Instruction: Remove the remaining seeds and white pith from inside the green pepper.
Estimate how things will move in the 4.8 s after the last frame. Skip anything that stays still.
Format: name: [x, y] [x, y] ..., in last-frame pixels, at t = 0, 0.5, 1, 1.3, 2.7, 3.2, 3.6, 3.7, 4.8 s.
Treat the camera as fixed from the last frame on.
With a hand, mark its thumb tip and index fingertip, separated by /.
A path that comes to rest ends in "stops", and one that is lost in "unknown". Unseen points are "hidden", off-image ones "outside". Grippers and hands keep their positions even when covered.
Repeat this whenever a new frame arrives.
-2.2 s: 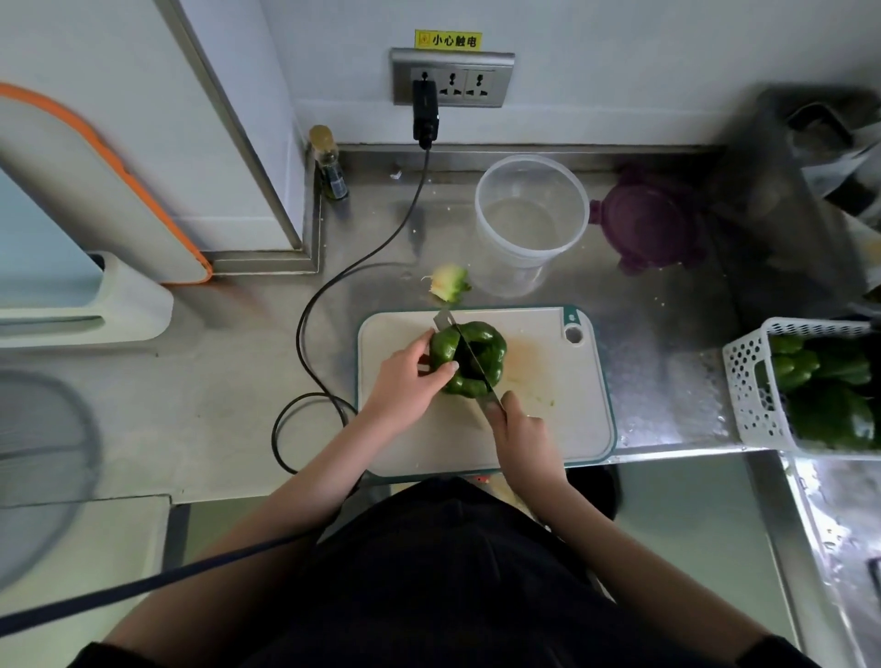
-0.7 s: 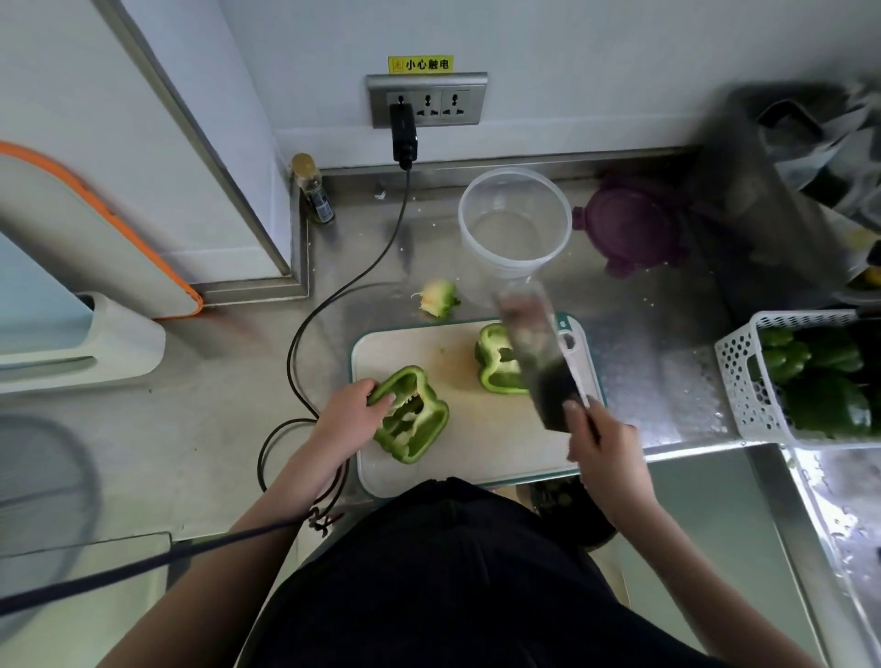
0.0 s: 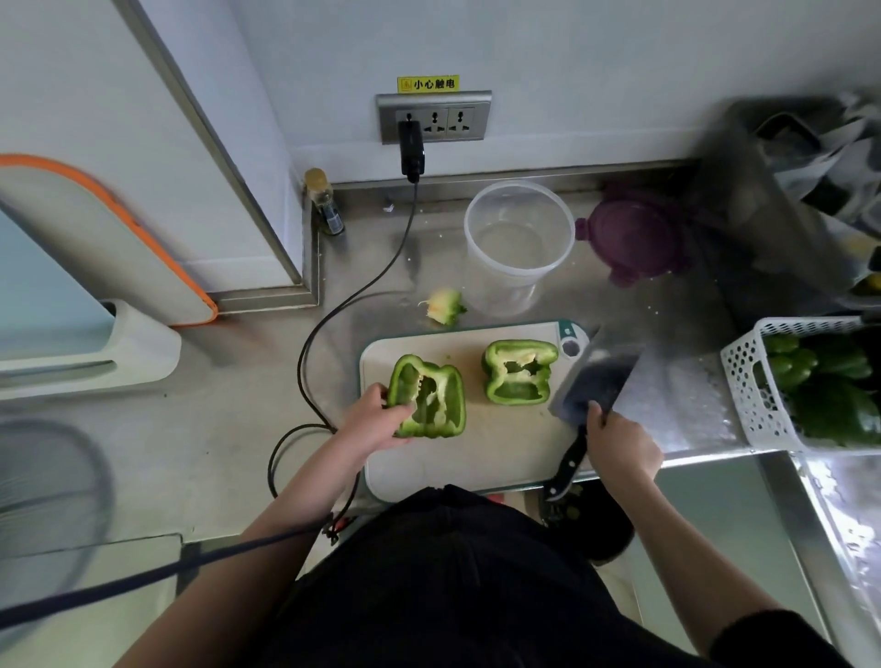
green pepper half: [427, 397] [466, 388] [460, 394] [454, 394] [421, 372] [401, 365] stops
left hand: [415, 404]/[403, 397] [453, 412]/[440, 394] [468, 377]/[458, 381] [452, 358]/[453, 374] [406, 338]/[418, 350] [377, 339]/[383, 345] [394, 341]/[383, 331] [395, 342]/[383, 329] [386, 346]/[389, 340]
right hand: [597, 399]/[604, 430] [478, 382]/[507, 373] [475, 372]/[499, 376] [466, 370]/[487, 377] [442, 376]/[442, 384] [480, 294]/[469, 285] [410, 369]/[427, 354] [420, 368]/[424, 357] [438, 381]/[431, 388]

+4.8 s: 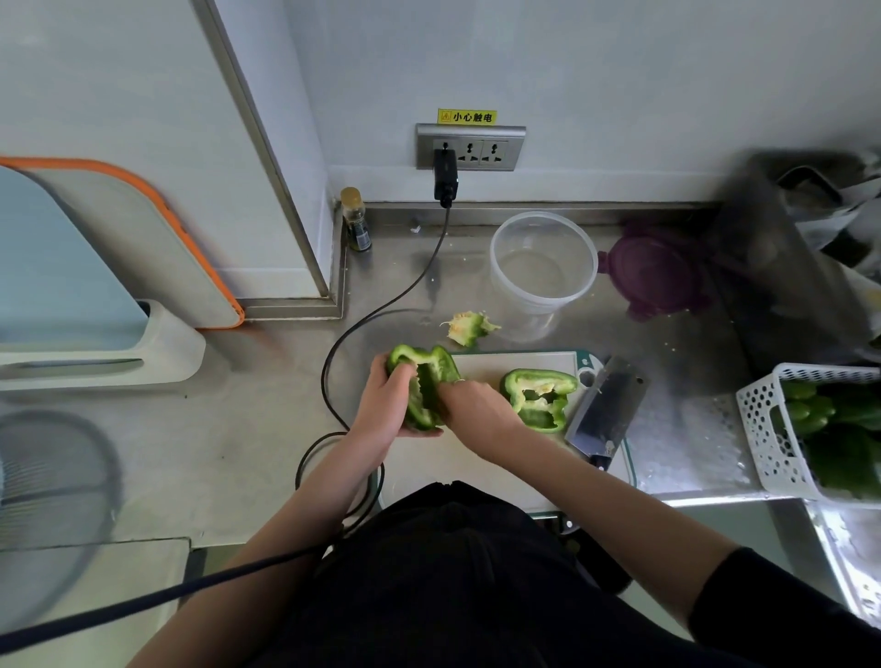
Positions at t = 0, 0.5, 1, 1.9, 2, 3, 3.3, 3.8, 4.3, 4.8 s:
green pepper half: [424, 386] [425, 382] [416, 378] [449, 362] [449, 361] [426, 320] [427, 317] [422, 316] [433, 328] [447, 385]
green pepper half: [538, 399] [538, 399] [538, 399] [538, 399] [538, 399] [538, 399] [538, 399] [538, 399] [538, 399] [537, 374]
clear plastic container: [540, 273] [540, 273] [549, 260] [568, 245] stops
left hand: [411, 365]/[414, 359] [403, 375]/[409, 368] [394, 380]/[397, 374] [412, 402]/[417, 338] [415, 404]/[418, 337] [403, 382]/[402, 332] [408, 385]/[408, 327] [397, 389]/[398, 319] [404, 345]/[391, 336] [414, 384]/[401, 384]
right hand: [458, 403]/[451, 409] [471, 343]/[474, 361] [524, 297]/[522, 274] [427, 378]/[428, 369] [415, 370]/[425, 371] [454, 310]/[466, 317] [422, 342]/[454, 319] [435, 333]/[442, 323] [426, 373]/[439, 386] [540, 395]/[539, 358]

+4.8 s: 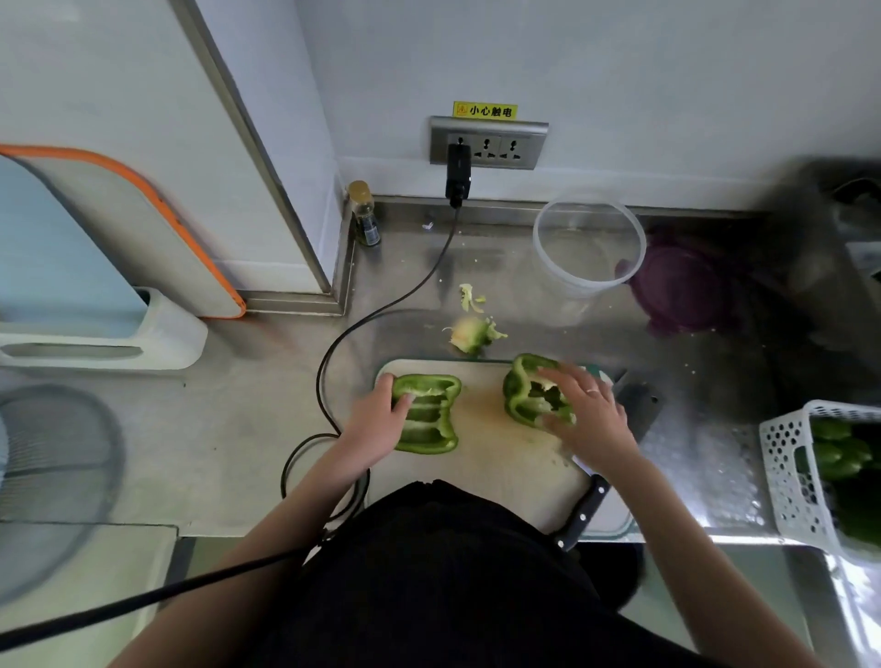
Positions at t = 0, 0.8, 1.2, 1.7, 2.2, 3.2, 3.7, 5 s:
green pepper half: [423, 413] [408, 385] stops
green pepper half: [538, 391] [516, 389] [494, 382] [487, 390] [487, 378] [457, 346] [461, 353] [454, 355]
left hand: [409, 391]/[397, 390] [498, 368]/[473, 344] [486, 370]/[477, 372] [479, 373]/[471, 379] [483, 379]/[478, 373] [443, 366]/[438, 346] [454, 370]/[442, 343] [451, 361]/[449, 337]
right hand: [540, 413]/[543, 372] [535, 382]/[523, 346] [489, 376]/[503, 342] [473, 359]/[488, 344] [503, 389]/[509, 352] [489, 299]/[491, 284] [491, 347]/[490, 328] [453, 334]/[465, 317]

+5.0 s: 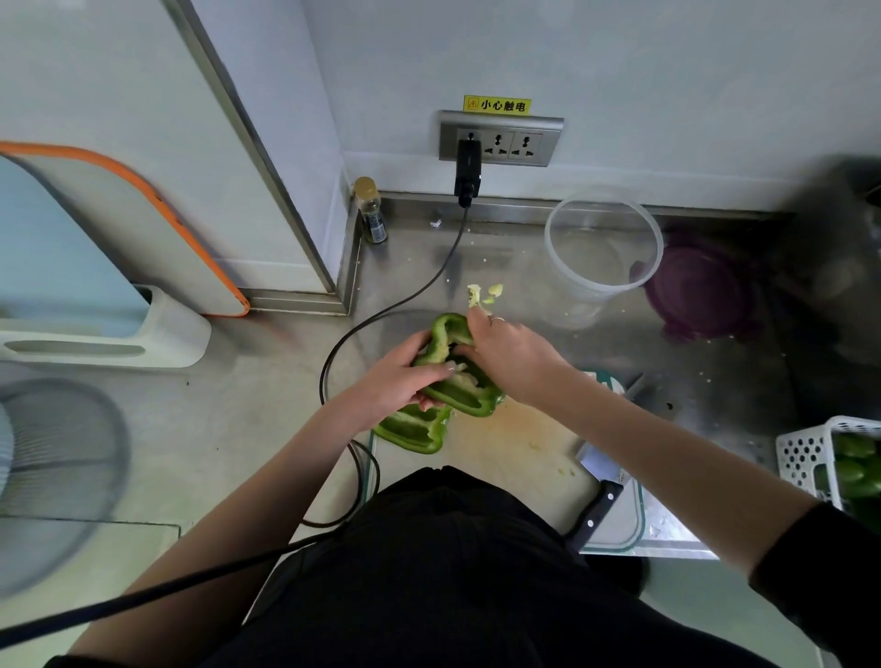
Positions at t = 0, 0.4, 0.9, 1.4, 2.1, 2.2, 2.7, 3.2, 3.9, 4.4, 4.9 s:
green pepper half: [460, 366] [463, 368] [465, 404] [445, 361] [462, 346] [464, 344] [438, 328] [431, 305] [459, 324] stops
left hand: [456, 368]/[455, 342] [450, 368]/[459, 351] [453, 386]/[457, 374] [433, 388]/[442, 340] [449, 306]/[452, 306] [451, 301]/[451, 300] [417, 300]/[425, 297] [426, 315]/[422, 310] [449, 328]/[445, 301] [439, 347]/[435, 303] [448, 364]/[453, 308]
right hand: [460, 340]/[472, 321] [460, 339]/[472, 335] [457, 349]/[441, 342] [458, 351]/[461, 337] [457, 355]/[444, 350] [456, 354]/[442, 352] [497, 308]/[502, 289] [455, 297]/[469, 321] [461, 337]/[468, 332] [471, 346]/[480, 344] [452, 357]/[467, 334]

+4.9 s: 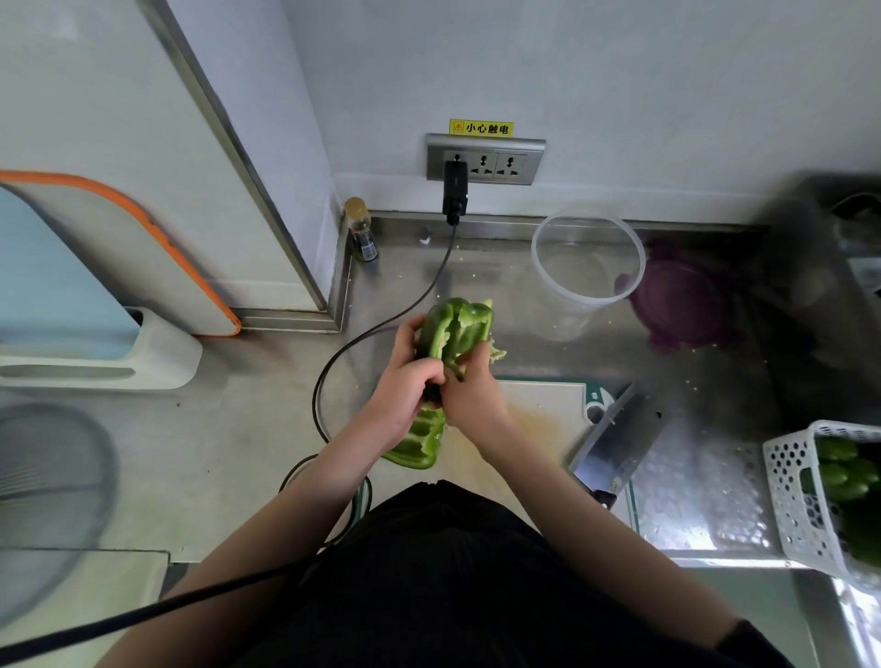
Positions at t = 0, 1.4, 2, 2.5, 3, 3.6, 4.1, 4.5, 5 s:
green pepper half: [417, 437] [417, 437] [417, 437] [417, 437] [417, 437] [417, 437] [409, 427] [470, 373] [489, 250]
green pepper half: [453, 339] [450, 353] [464, 308] [484, 283] [517, 311] [487, 370] [513, 416] stops
left hand: [439, 379]/[443, 324] [444, 373]/[439, 321] [444, 270]/[463, 293] [454, 275]/[463, 288] [489, 261]/[505, 300] [486, 292]/[485, 325] [431, 422]/[430, 385] [456, 362]/[458, 345] [443, 220]/[460, 249]
right hand: [444, 372]/[458, 349] [463, 358]/[461, 333] [529, 339]/[521, 254] [506, 270]/[519, 211] [563, 273]/[544, 291] [483, 330]/[499, 320] [501, 452]/[513, 438] [472, 367]/[478, 347] [506, 276]/[532, 193]

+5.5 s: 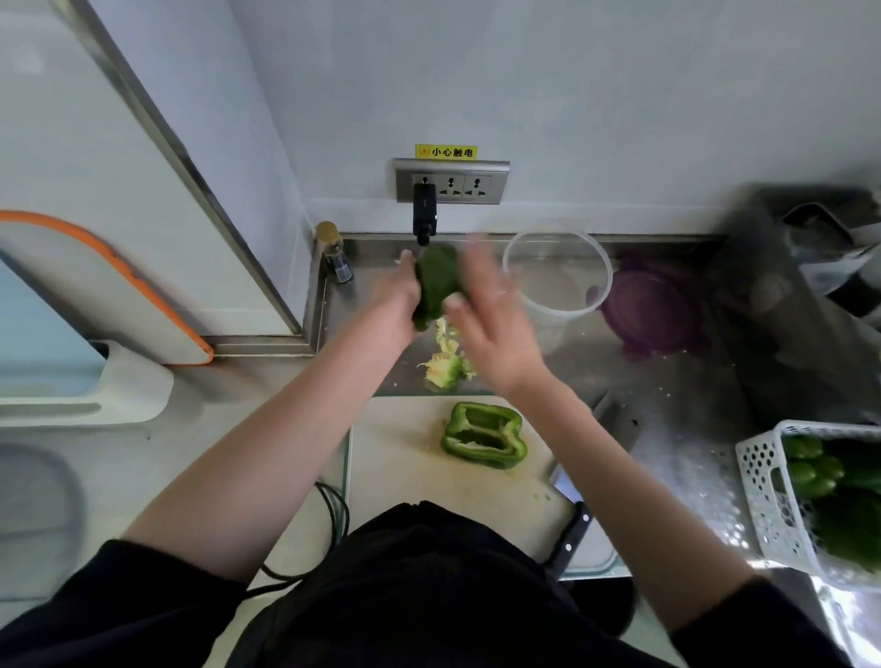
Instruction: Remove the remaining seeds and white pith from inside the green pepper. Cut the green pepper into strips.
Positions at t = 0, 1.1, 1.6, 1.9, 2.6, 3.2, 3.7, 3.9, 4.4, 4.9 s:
cleaver with black handle: [596, 455] [596, 455] [596, 455] [596, 455] [596, 455] [596, 455] [645, 541] [678, 543] [692, 530] [654, 519]
green pepper half: [439, 282] [450, 309] [455, 328] [452, 350] [407, 430] [398, 410] stops
green pepper half: [483, 434] [483, 434] [483, 434] [483, 434] [483, 434] [474, 478] [512, 512] [523, 509] [534, 501] [522, 506]
left hand: [407, 249]/[431, 279] [418, 266]/[428, 292] [422, 278]/[441, 306] [417, 293]/[432, 322] [387, 431]/[386, 415] [447, 439]/[445, 397] [479, 460]/[470, 442] [483, 456]/[475, 434] [504, 465]/[488, 430] [527, 464]/[489, 433]
right hand: [458, 284]/[474, 229] [486, 285]/[490, 289] [503, 258]/[517, 234] [453, 360]/[466, 356] [532, 446]/[556, 444] [505, 458]/[510, 439] [589, 481]/[636, 480] [566, 487]/[624, 487] [568, 487]/[621, 480] [555, 473]/[613, 470]

